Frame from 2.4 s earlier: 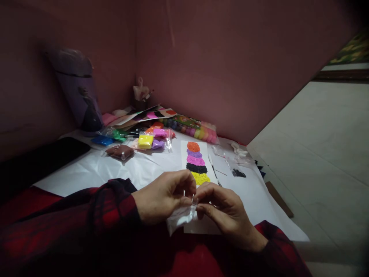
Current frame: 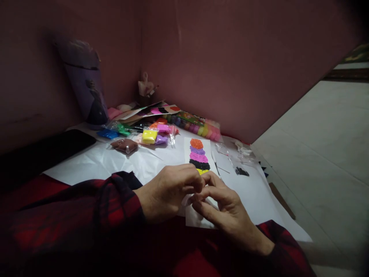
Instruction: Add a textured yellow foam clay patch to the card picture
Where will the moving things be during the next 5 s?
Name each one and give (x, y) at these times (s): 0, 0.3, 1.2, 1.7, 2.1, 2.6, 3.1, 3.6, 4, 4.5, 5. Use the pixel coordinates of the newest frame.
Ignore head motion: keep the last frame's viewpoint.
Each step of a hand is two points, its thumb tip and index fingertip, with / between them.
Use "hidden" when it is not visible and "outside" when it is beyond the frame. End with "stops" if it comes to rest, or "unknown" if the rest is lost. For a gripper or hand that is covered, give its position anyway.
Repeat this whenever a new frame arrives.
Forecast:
clear packet of white foam clay: (187, 200) (197, 180) (187, 179) (186, 179) (189, 178) (185, 211) (186, 220) (184, 217) (187, 212) (186, 198) (188, 179)
left hand: (202, 193)/(200, 198) (201, 172)/(194, 161) (195, 177)/(189, 172) (195, 177)/(187, 171) (192, 168)/(191, 163) (200, 190)/(208, 190) (204, 198)/(193, 199) (206, 198)/(197, 200) (211, 189)/(198, 192) (206, 170)/(203, 179) (207, 181)/(202, 180)
right hand: (195, 200)/(193, 205) (206, 192)/(202, 190) (197, 194)/(198, 196) (199, 191)/(195, 193) (202, 195)/(197, 186) (202, 197)/(199, 204) (199, 197)/(198, 206) (202, 199)/(197, 212) (206, 196)/(200, 200) (209, 196)/(195, 188) (202, 189)/(192, 174)

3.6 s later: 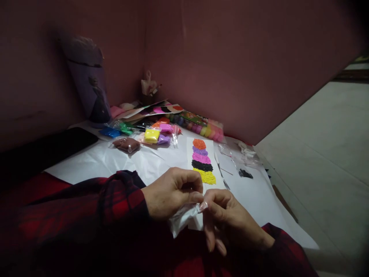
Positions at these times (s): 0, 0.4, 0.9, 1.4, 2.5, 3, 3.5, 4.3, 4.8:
clear packet of white foam clay: (186, 217) (188, 212) (188, 198) (190, 178) (193, 179) (194, 179) (194, 183) (195, 191) (196, 194)
left hand: (208, 198)/(199, 200) (213, 189)/(200, 192) (209, 169)/(206, 179) (209, 181)/(205, 179) (212, 173)/(202, 175) (207, 168)/(196, 170) (204, 171)/(193, 173) (207, 179)/(196, 180) (205, 179)/(198, 179)
right hand: (204, 199)/(199, 212) (209, 196)/(201, 199) (211, 196)/(197, 188) (205, 189)/(194, 173) (211, 183)/(200, 176) (211, 185)/(198, 183) (209, 186)/(215, 170) (203, 191)/(202, 181) (205, 188)/(204, 184)

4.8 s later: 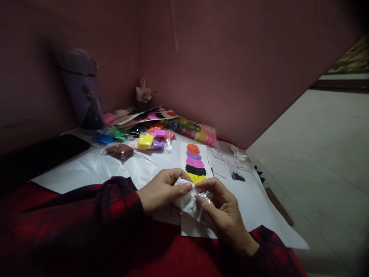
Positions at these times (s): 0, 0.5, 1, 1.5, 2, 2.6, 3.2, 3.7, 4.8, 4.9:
clear packet of white foam clay: (190, 199) (186, 189) (183, 159) (183, 171) (184, 163) (187, 164) (192, 167) stops
left hand: (198, 183)/(192, 185) (191, 196)/(190, 186) (177, 159)/(182, 163) (180, 168)/(179, 177) (176, 171)/(177, 173) (187, 161)/(181, 159) (190, 169)/(187, 172) (189, 163)/(184, 169) (187, 166)/(187, 174) (188, 166)/(188, 174)
right hand: (198, 193)/(198, 189) (191, 178)/(192, 178) (188, 158)/(182, 161) (185, 176)/(180, 170) (184, 171)/(179, 172) (191, 174)/(185, 177) (196, 168)/(195, 168) (197, 170)/(191, 170) (199, 169)/(195, 171) (199, 169)/(195, 170)

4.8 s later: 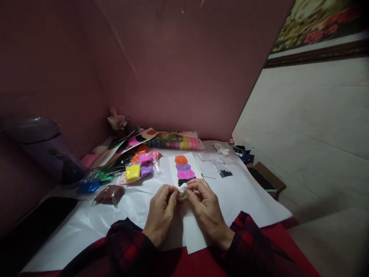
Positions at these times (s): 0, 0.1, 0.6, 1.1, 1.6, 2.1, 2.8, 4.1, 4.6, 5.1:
clear packet of white foam clay: (182, 192) (182, 191) (182, 190) (182, 190) (181, 191) (179, 194) (179, 196) (180, 201) (177, 199) (181, 197)
left hand: (178, 190)/(180, 197) (178, 191)/(180, 197) (178, 191)/(180, 194) (178, 191)/(180, 192) (180, 191)/(179, 192) (179, 191)/(174, 188) (181, 195)/(174, 191) (177, 201)/(183, 199) (179, 190)/(178, 195) (183, 194)/(179, 195)
right hand: (188, 190)/(185, 193) (189, 190)/(185, 192) (190, 190)/(186, 191) (188, 188)/(186, 188) (187, 189)/(185, 190) (184, 189)/(182, 192) (183, 192)/(185, 194) (180, 192)/(183, 198) (182, 192)/(181, 195) (186, 190)/(185, 193)

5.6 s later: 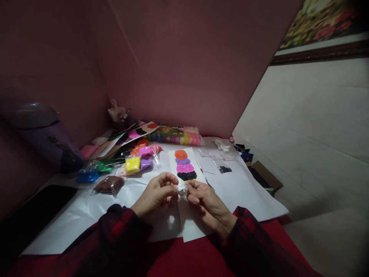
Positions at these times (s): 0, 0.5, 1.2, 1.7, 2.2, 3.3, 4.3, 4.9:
left hand: (182, 189)/(177, 184) (179, 192)/(180, 186) (183, 186)/(180, 190) (181, 184)/(176, 186) (179, 188)/(177, 183) (185, 198)/(179, 196) (181, 188)/(175, 189) (183, 191)/(177, 191)
right hand: (184, 188)/(187, 188) (186, 185)/(189, 187) (185, 182)/(187, 186) (182, 184)/(187, 184) (183, 185)/(183, 184) (184, 187)/(183, 186) (186, 184)/(181, 184) (182, 192)/(180, 189)

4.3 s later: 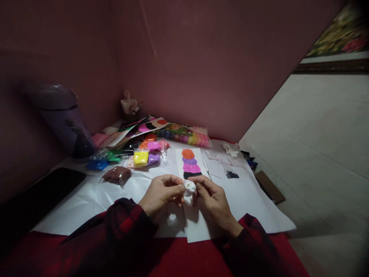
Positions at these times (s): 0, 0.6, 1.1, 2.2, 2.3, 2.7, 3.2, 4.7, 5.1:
left hand: (191, 187)/(183, 187) (193, 190)/(187, 190) (190, 193)/(184, 191) (186, 187)/(180, 186) (187, 189)/(181, 188) (186, 194)/(184, 192) (182, 186)/(177, 184) (185, 189)/(181, 186) (181, 189)/(179, 185)
right hand: (196, 184)/(190, 182) (191, 191)/(190, 188) (193, 190)/(192, 192) (200, 182)/(200, 174) (198, 185)/(197, 178) (196, 187)/(194, 189) (201, 184)/(200, 178) (203, 182)/(200, 179) (205, 177)/(196, 179)

